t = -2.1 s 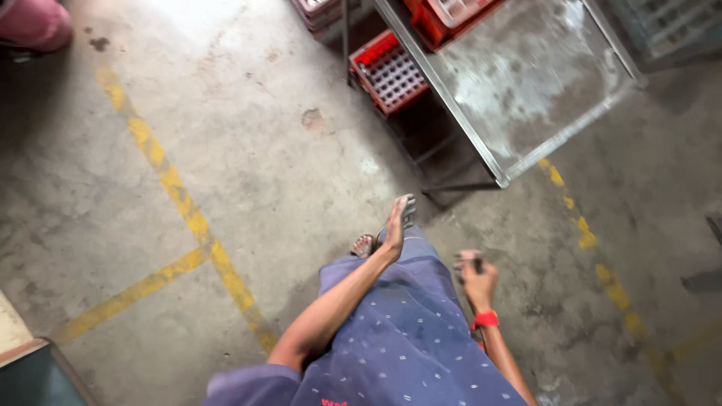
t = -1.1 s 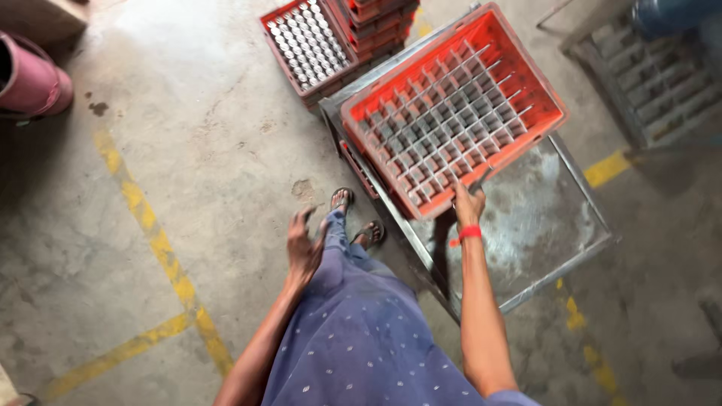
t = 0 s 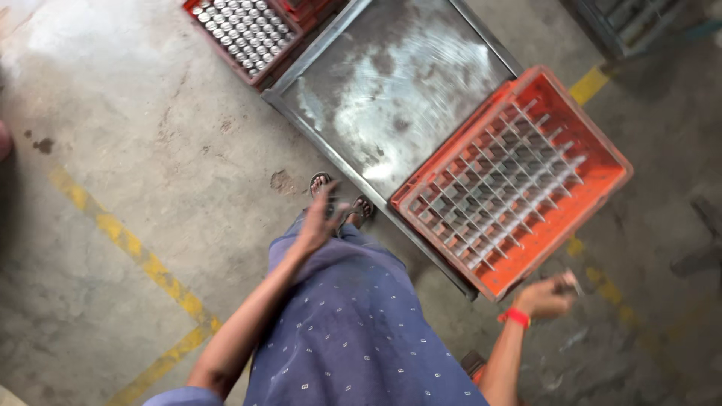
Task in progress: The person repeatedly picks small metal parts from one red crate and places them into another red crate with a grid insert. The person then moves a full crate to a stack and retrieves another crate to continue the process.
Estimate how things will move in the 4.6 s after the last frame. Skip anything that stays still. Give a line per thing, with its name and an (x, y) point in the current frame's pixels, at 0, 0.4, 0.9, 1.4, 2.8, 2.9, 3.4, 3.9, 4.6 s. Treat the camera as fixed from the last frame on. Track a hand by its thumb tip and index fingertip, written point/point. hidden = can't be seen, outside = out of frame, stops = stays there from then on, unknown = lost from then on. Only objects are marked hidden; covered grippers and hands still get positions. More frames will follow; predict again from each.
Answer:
red crate full of metal parts: (245, 30) (245, 30) (245, 30) (245, 30) (241, 34) (241, 41) (244, 77) (180, 107) (279, 116)
steel trolley: (434, 130) (425, 120) (390, 112) (474, 204) stops
metal gauge with long rod: (566, 286) (456, 251) (360, 190) (262, 159) (262, 89) (246, 105) (250, 128) (288, 163) (362, 231)
small dark metal ring: hidden (242, 276) (182, 221) (118, 163) (171, 136) (180, 103) hidden hidden hidden
shiny cylindrical metal part: hidden hidden hidden hidden (266, 50) (262, 72) (265, 96) (202, 165) (293, 198)
left hand: (349, 206)/(339, 180) (254, 256)/(247, 262) (232, 272)/(232, 277) (124, 148)/(128, 154) (178, 132)/(177, 134) (186, 100)/(184, 99) (261, 58)/(252, 56) (152, 81)/(148, 87) (225, 67)/(223, 69)
right hand: (578, 273)/(570, 273) (466, 231)/(443, 225) (352, 169)/(346, 177) (244, 142)/(248, 163) (253, 74)/(258, 76) (243, 87)/(245, 93) (244, 108)/(258, 117) (235, 155)/(247, 163) (353, 210)/(359, 223)

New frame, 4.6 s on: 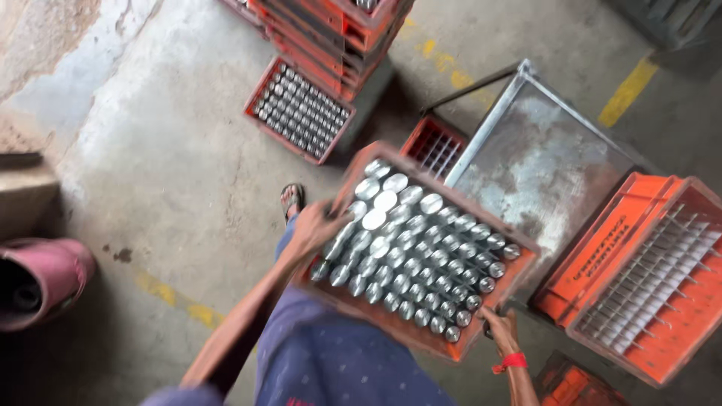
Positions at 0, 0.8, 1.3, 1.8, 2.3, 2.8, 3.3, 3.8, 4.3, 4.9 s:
red crate with empty grid insert: (643, 276) (643, 276) (643, 276) (643, 276) (651, 277) (647, 275) (646, 278) (655, 278) (662, 278) (681, 282)
red crate full of metal parts: (412, 250) (570, 204) (553, 210) (535, 199) (535, 199) (535, 199) (541, 210) (555, 210) (502, 181) (550, 211)
metal gauge with long rod: (492, 323) (497, 328) (500, 332) (678, 360) (673, 323) (662, 297) (661, 293) (638, 306) (633, 311) (713, 346)
small dark metal ring: hidden hidden hidden (490, 254) (491, 246) (487, 246) (515, 272) hidden hidden hidden
shiny cylindrical metal part: (452, 334) (544, 298) stops
left hand: (354, 217)/(340, 209) (624, 152)/(611, 128) (610, 149)/(612, 102) (505, 250)/(495, 248) (503, 242)/(488, 249) (501, 242)/(488, 243) (533, 272)/(520, 259) (528, 311)/(520, 301) (485, 296)/(470, 265) (502, 281)/(504, 268)
right hand: (478, 303)/(483, 310) (492, 300)/(482, 296) (502, 306)/(490, 310) (721, 352)/(693, 344) (675, 307)/(694, 294) (641, 292)/(651, 279) (640, 288)/(650, 277) (620, 306)/(624, 296) (615, 310)/(621, 300) outside/(706, 317)

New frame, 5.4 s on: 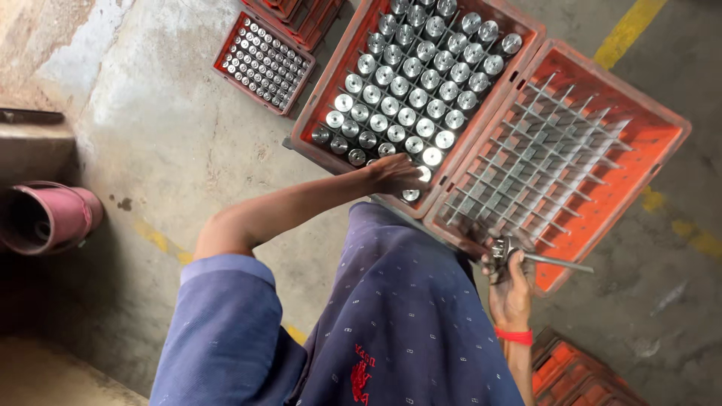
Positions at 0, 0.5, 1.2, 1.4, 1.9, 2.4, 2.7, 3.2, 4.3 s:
metal gauge with long rod: (525, 256) (494, 253) (531, 241) (527, 241) (536, 231) (511, 221) (516, 235) (544, 236) (527, 246)
shiny cylindrical metal part: (411, 193) (423, 190) (490, 244) (493, 249) (468, 232) (445, 215) stops
shiny cylindrical metal part: (423, 174) (423, 174) (423, 174) (423, 174) (423, 174) (423, 174) (413, 169) (496, 237) (463, 225)
left hand: (412, 184)/(427, 186) (412, 207)/(420, 180) (488, 248)/(489, 230) (490, 257)/(495, 227) (440, 222)/(443, 214) (412, 168)/(415, 162) (427, 184)/(418, 161) (493, 245)/(497, 227) (406, 166)/(411, 149)
right hand: (520, 253)/(516, 231) (468, 254)/(482, 232) (506, 253)/(519, 222) (504, 258)/(514, 227) (524, 237)/(529, 224) (496, 227)/(501, 213) (505, 241)/(510, 227) (522, 249)/(533, 225) (519, 249)/(521, 240)

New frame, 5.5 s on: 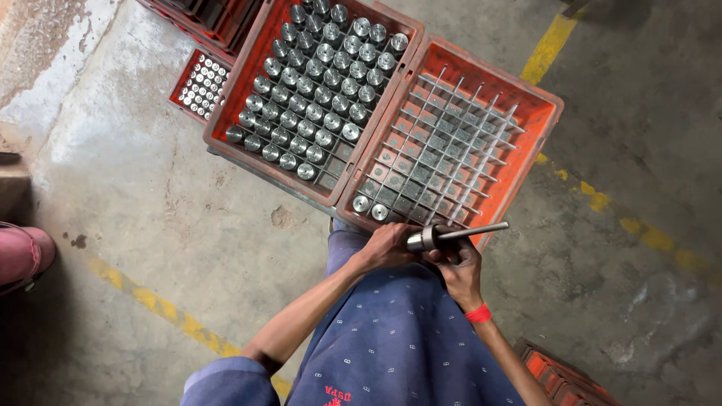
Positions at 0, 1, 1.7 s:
shiny cylindrical metal part: (415, 241) (404, 224) (404, 224)
left hand: (419, 258)/(426, 231) (356, 160)/(365, 150) (367, 144)/(359, 120)
right hand: (429, 254)/(437, 229) (453, 242)/(459, 233) (442, 239)/(445, 228)

